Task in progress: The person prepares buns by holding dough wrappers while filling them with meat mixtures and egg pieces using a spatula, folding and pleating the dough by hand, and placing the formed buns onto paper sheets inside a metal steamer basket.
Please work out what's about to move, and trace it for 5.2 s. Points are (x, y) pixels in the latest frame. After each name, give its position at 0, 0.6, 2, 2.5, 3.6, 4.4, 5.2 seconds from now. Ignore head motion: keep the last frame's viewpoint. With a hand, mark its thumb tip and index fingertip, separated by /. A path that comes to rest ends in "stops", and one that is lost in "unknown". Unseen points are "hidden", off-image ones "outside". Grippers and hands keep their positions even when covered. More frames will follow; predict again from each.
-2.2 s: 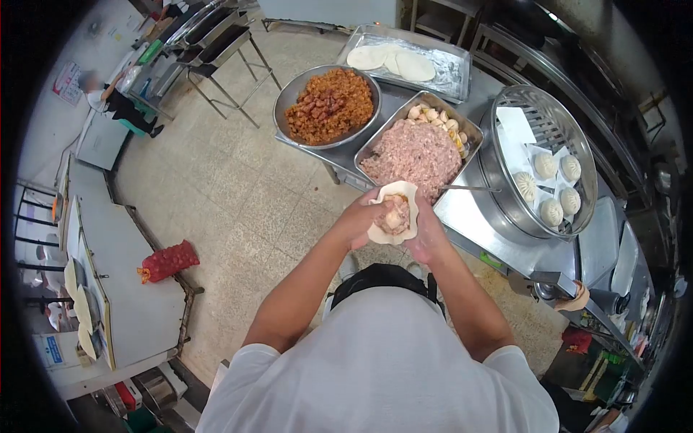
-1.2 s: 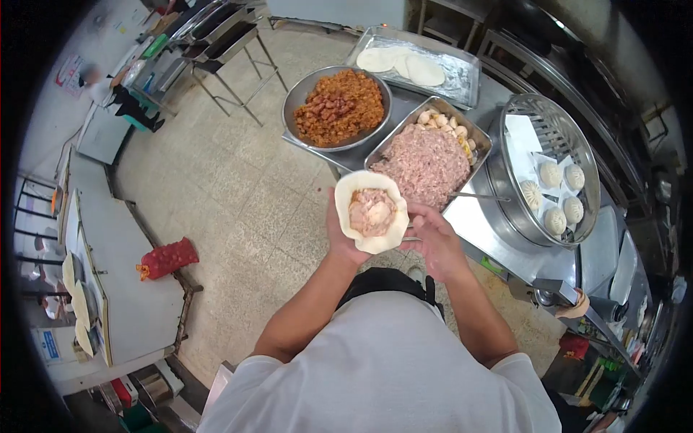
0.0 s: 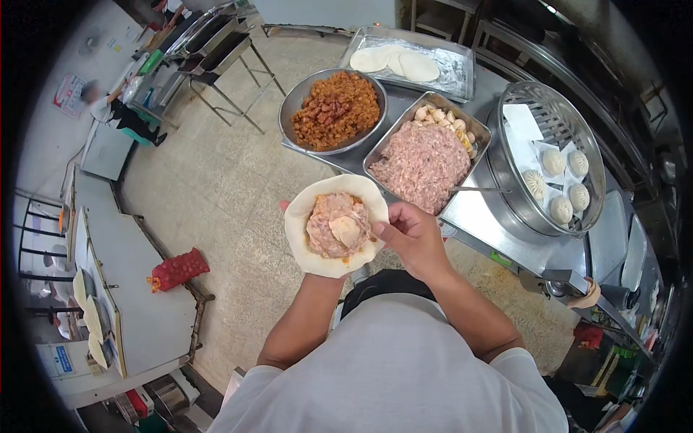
meat-filled dough bun: (336, 225) (351, 236) (373, 234) (377, 237) (387, 233) (390, 229) (396, 232)
left hand: (284, 207)/(344, 187) (286, 209)/(356, 193) (308, 194)/(383, 191) (307, 191)/(390, 193) (328, 207)/(397, 201) (376, 229)/(393, 208) (401, 240)/(404, 210)
right hand: (376, 225)/(378, 223) (397, 224)/(405, 218) (416, 222)/(422, 216) (420, 225)/(427, 217) (427, 229)/(432, 221) (424, 225)/(426, 218) (425, 230)/(430, 226)

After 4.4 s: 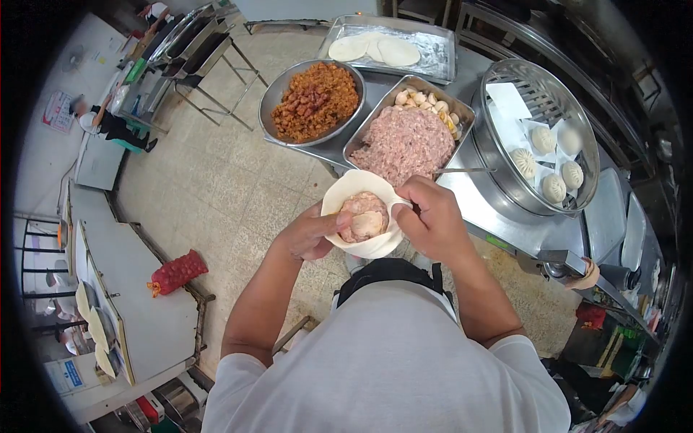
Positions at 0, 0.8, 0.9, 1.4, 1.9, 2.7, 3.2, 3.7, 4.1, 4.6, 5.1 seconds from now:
meat-filled dough bun: (364, 215) (371, 218) (370, 218) (373, 221) (374, 223) (370, 233) (358, 214) (363, 213) (364, 214) (366, 220) (367, 209)
left hand: (346, 216)/(368, 194) (374, 226)/(380, 195) (373, 228)/(381, 195) (377, 231)/(385, 199) (381, 232)/(388, 203) (376, 231)/(387, 215) (305, 191)/(365, 182) (306, 188)/(370, 179) (304, 192)/(371, 183) (307, 195)/(375, 185) (309, 186)/(380, 187)
right hand: (398, 209)/(401, 202) (400, 214)/(406, 210) (400, 210)/(406, 204) (398, 214)/(401, 209) (396, 220)/(401, 217) (393, 219)/(396, 213) (382, 207)/(383, 192) (389, 207)/(392, 201) (390, 204)/(395, 199) (393, 206)/(395, 200) (398, 212)/(404, 211)

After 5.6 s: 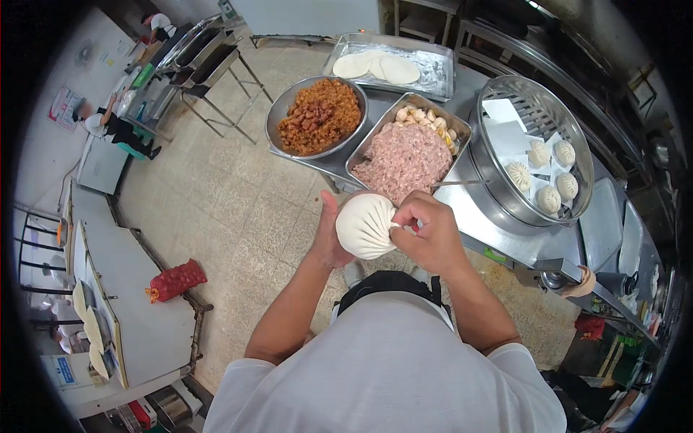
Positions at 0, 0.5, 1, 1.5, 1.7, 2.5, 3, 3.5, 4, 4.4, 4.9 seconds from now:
meat-filled dough bun: (366, 225) (364, 230) (368, 231) (362, 223) (360, 222) (309, 228) (275, 219) (293, 229) (355, 246) (377, 243) (345, 220)
left hand: (314, 188)/(380, 194) (309, 197)/(376, 197) (324, 187)/(380, 198) (315, 194)/(372, 194) (307, 196)/(366, 188) (277, 198)/(329, 192) (253, 188)/(297, 181) (277, 190)/(323, 196) (324, 203)/(386, 210) (344, 201)/(406, 204) (319, 178)/(378, 186)
right hand: (396, 229)/(399, 222) (392, 230)/(400, 217) (396, 236)/(401, 229) (385, 218)/(384, 215) (383, 222)/(388, 218) (316, 230)/(322, 219) (286, 233)/(278, 220) (301, 243)/(296, 235) (370, 264)/(365, 252) (400, 266)/(391, 253) (359, 246)/(353, 229)

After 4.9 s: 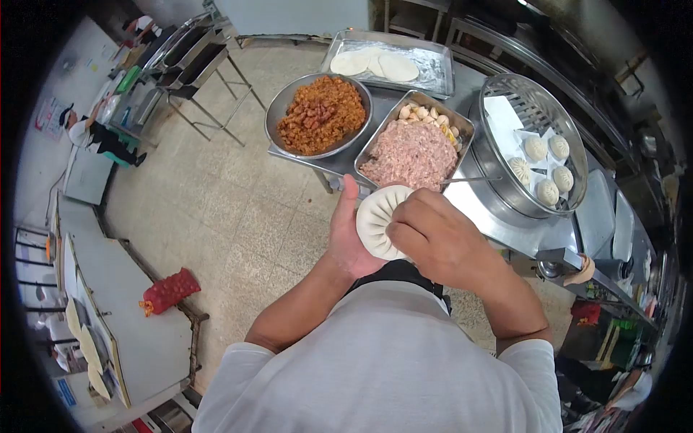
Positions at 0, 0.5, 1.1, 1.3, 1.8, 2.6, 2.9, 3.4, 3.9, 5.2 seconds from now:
meat-filled dough bun: (382, 222) (353, 216) (393, 226) (431, 229) (515, 196) (524, 208) (552, 197) (552, 191) (553, 170) (537, 116)
white paper sheet: (505, 145) (505, 145) (505, 145) (505, 145) (505, 145) (505, 145) (505, 145) (493, 144) (504, 130) (527, 124)
left hand: (346, 178)/(411, 186) (319, 173)/(381, 188) (359, 181)/(422, 197) (394, 185)/(454, 200) (488, 171)/(516, 174) (512, 177)/(509, 176) (551, 198)/(537, 173) (496, 137)/(495, 123) (514, 117)/(510, 106) (539, 102)/(532, 103)
right hand: (402, 248)/(396, 231) (365, 227)/(369, 210) (413, 237)/(415, 221) (449, 243)/(453, 227) (549, 184)/(526, 164) (515, 235)/(529, 186) (575, 203)/(548, 174) (576, 193)/(554, 179) (570, 169)/(559, 162) (538, 120)/(540, 106)

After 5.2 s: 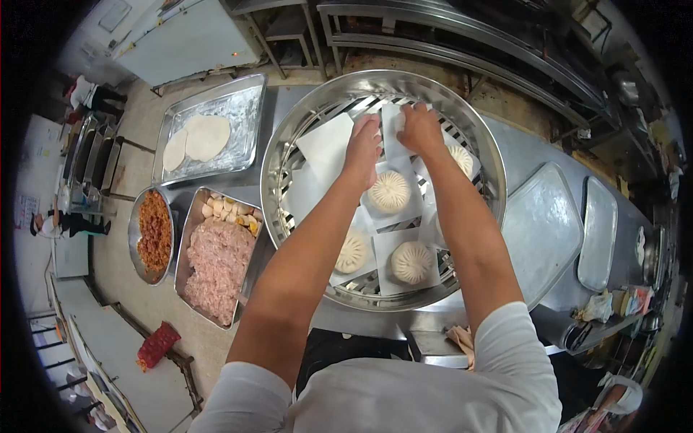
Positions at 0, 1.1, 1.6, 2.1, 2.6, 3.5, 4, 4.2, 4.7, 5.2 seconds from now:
round dough wrapper: (208, 137) (208, 137) (208, 137) (208, 137) (223, 134) (146, 180) (124, 277) (130, 299) (138, 315) (156, 327)
white paper sheet: (394, 139) (404, 122) stops
left hand: (373, 117)/(374, 115) outside (163, 404)/(148, 397) (165, 350)/(158, 335) (163, 324)/(154, 307) (129, 248)/(150, 236) (108, 272)/(120, 252) (110, 297)/(126, 279) (123, 312)/(138, 296) (134, 322)/(149, 310)
right hand: (401, 133)/(405, 106) (327, 260)/(322, 250) (197, 321)/(195, 313) (209, 147)/(224, 144) (216, 116)/(231, 104) (156, 186)/(154, 178) (153, 278)/(156, 270) (142, 301)/(146, 290) (145, 340)/(138, 322) (234, 317)/(239, 309)

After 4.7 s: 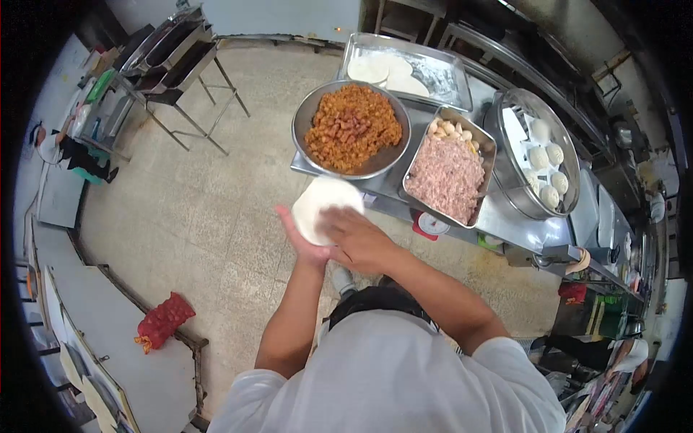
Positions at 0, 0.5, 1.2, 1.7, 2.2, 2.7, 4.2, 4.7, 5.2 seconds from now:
round dough wrapper: (327, 210) (342, 238) (357, 243) (347, 232) (350, 218) (349, 202) (336, 215) (322, 212) (322, 216)
metal spatula: (497, 192) (490, 194) (475, 142) (409, 137) (402, 139) (389, 165) (367, 212) (379, 177) (383, 159)
scoop of orange meat filling: hidden hidden hidden (388, 144) (381, 150) (359, 167) (336, 217) (323, 213) (320, 217)
left hand: (273, 208)/(321, 187) (287, 230)/(338, 210) (302, 253)/(348, 214) (293, 230)/(341, 203) (301, 215)/(343, 191) (305, 203)/(335, 179) (289, 211)/(328, 188) (272, 221)/(308, 189) (270, 225)/(306, 193)
right hand: (333, 252)/(327, 221) (505, 201)/(505, 196) (510, 149)/(506, 149) (430, 137)/(429, 139) (421, 134)/(418, 134) (415, 164)/(405, 162) (416, 204)/(402, 200) (420, 180)/(408, 175) (406, 162)/(396, 159)

